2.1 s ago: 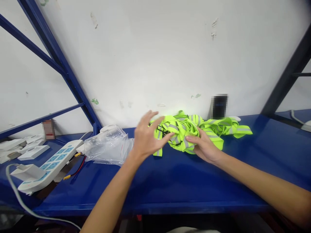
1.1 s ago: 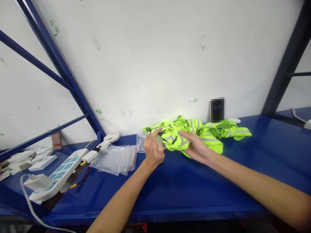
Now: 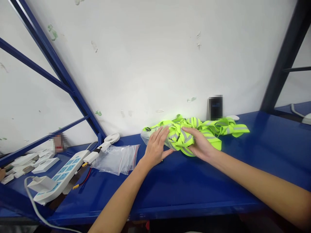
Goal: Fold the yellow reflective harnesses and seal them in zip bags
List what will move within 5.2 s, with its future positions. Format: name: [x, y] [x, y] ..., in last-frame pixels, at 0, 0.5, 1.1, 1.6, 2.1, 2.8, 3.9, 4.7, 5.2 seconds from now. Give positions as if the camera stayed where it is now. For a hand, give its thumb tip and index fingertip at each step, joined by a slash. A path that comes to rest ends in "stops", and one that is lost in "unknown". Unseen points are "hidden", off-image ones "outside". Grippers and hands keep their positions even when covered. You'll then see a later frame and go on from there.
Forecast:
yellow reflective harness: [179, 137] [177, 139] [178, 142] [180, 138] [176, 137] [175, 143] [175, 143] [174, 144] [176, 141]
clear zip bag: [150, 138] [148, 145] [150, 144] [156, 132] [157, 130] [158, 133] [158, 134] [158, 132] [152, 134]
left hand: [175, 150]/[170, 130] [180, 156]/[168, 129] [180, 160]/[172, 130] [168, 142]/[165, 145] [167, 142]/[167, 146] [165, 142]/[164, 148] [168, 143]/[166, 150] [173, 145]/[167, 148] [170, 152]/[169, 132]
right hand: [181, 128]/[180, 124] [178, 134]/[178, 127] [178, 143]/[177, 129] [176, 144]/[178, 131] [172, 143]/[174, 131] [174, 151]/[169, 142] [177, 150]/[168, 143] [172, 150]/[169, 134] [178, 139]/[178, 131]

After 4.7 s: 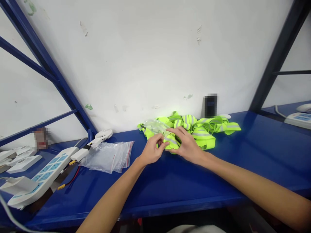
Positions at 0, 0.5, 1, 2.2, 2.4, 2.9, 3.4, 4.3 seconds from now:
yellow reflective harness: [170, 140] [173, 138] [182, 136] [168, 138] [171, 137] [195, 129] [167, 101] [179, 131]
clear zip bag: [155, 128] [149, 130] [135, 137] [131, 140] stops
left hand: [169, 142]/[163, 145] [166, 148]/[165, 128] [163, 146]/[161, 126] [149, 127]/[159, 123] [160, 136]/[156, 123] [175, 132]/[170, 113] [168, 96]/[157, 81] [166, 108]/[178, 111]
right hand: [168, 147]/[166, 131] [175, 135]/[175, 128] [202, 114]/[186, 115] [178, 135]/[177, 132] [174, 128]/[176, 125] [190, 75]/[204, 83] [180, 54]/[178, 61] [185, 97]/[188, 94]

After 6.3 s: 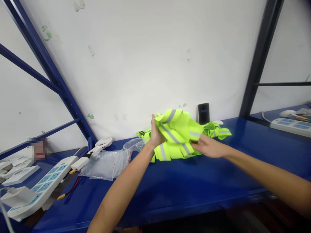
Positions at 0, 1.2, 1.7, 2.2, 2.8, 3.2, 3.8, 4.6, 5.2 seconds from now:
yellow reflective harness: [176, 128] [186, 137] [197, 161] [180, 118] [181, 138] [174, 131] [171, 134] [167, 139] [170, 138]
left hand: [153, 113]/[176, 113] [186, 145]/[201, 131] [194, 208]/[209, 193] [188, 127]/[201, 135] [169, 123]/[187, 128] [166, 138]/[175, 135] [178, 149]/[177, 148] [165, 137]/[169, 140] [171, 143]/[180, 152]
right hand: [185, 147]/[173, 139] [190, 103]/[187, 97] [180, 137]/[176, 138] [192, 140]/[182, 138] [190, 132]/[184, 126] unknown

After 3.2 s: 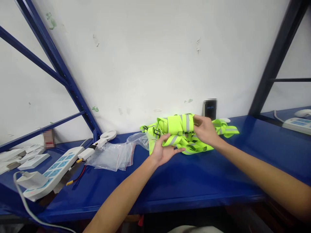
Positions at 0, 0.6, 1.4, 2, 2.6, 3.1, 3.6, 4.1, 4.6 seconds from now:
yellow reflective harness: [179, 127] [175, 129] [171, 134] [174, 134] [177, 132] [174, 135] [174, 136] [171, 140] [166, 139]
clear zip bag: [138, 140] [138, 140] [138, 140] [138, 140] [136, 140] [149, 134] [153, 135] [159, 141] [157, 139]
left hand: [170, 133]/[179, 131] [182, 145]/[181, 143] [169, 132]/[173, 135] [175, 138]/[184, 147] [156, 139]/[158, 134] [161, 135]/[163, 126] [168, 145]/[167, 128] [180, 148]/[176, 130] [173, 145]/[169, 128]

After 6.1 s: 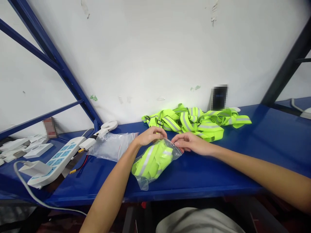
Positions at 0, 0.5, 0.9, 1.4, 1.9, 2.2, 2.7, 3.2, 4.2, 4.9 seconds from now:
yellow reflective harness: [153, 161] [155, 161] [156, 163] [158, 164] [164, 160] [164, 160] [164, 161] [166, 162] [162, 161] [161, 165]
clear zip bag: [154, 162] [155, 162] [157, 164] [159, 164] [164, 161] [164, 161] [164, 162] [166, 163] [162, 162] [161, 166]
left hand: [164, 137]/[165, 140] [170, 134]/[171, 132] [167, 137]/[157, 142] [164, 132]/[160, 139] [173, 134]/[171, 137] [173, 135]/[172, 137] [172, 136]/[172, 137] [175, 137]/[172, 139] [170, 135]/[167, 139] [172, 141]/[167, 141]
right hand: [174, 144]/[173, 147] [173, 153]/[170, 146] [175, 153]/[168, 146] [170, 142]/[173, 148] [174, 137]/[173, 140] [173, 139]/[173, 140] [173, 140]/[173, 141] [172, 140]/[176, 142] [173, 139]/[174, 143] [171, 144]/[174, 147]

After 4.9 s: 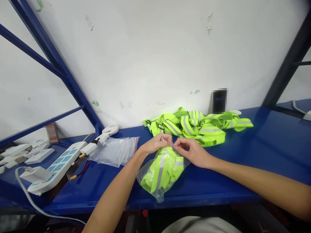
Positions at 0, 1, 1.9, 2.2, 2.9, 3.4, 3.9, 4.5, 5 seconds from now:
yellow reflective harness: [162, 170] [162, 172] [164, 175] [164, 175] [168, 195] [172, 170] [182, 180] stops
clear zip bag: [162, 172] [161, 173] [163, 176] [163, 176] [166, 195] [173, 170] [183, 180] stops
left hand: [173, 145]/[168, 146] [171, 146]/[167, 147] [176, 148]/[169, 148] [173, 147]/[168, 147] [174, 159]/[169, 161] [167, 143]/[162, 145] [179, 147]/[173, 149] [180, 144]/[174, 148] [181, 145]/[174, 149]
right hand: [172, 148]/[175, 152] [172, 148]/[175, 153] [173, 149]/[177, 151] [176, 150]/[177, 151] [172, 159]/[175, 163] [178, 138]/[181, 144] [177, 142]/[179, 147] [180, 140]/[183, 145] [180, 143]/[181, 146]

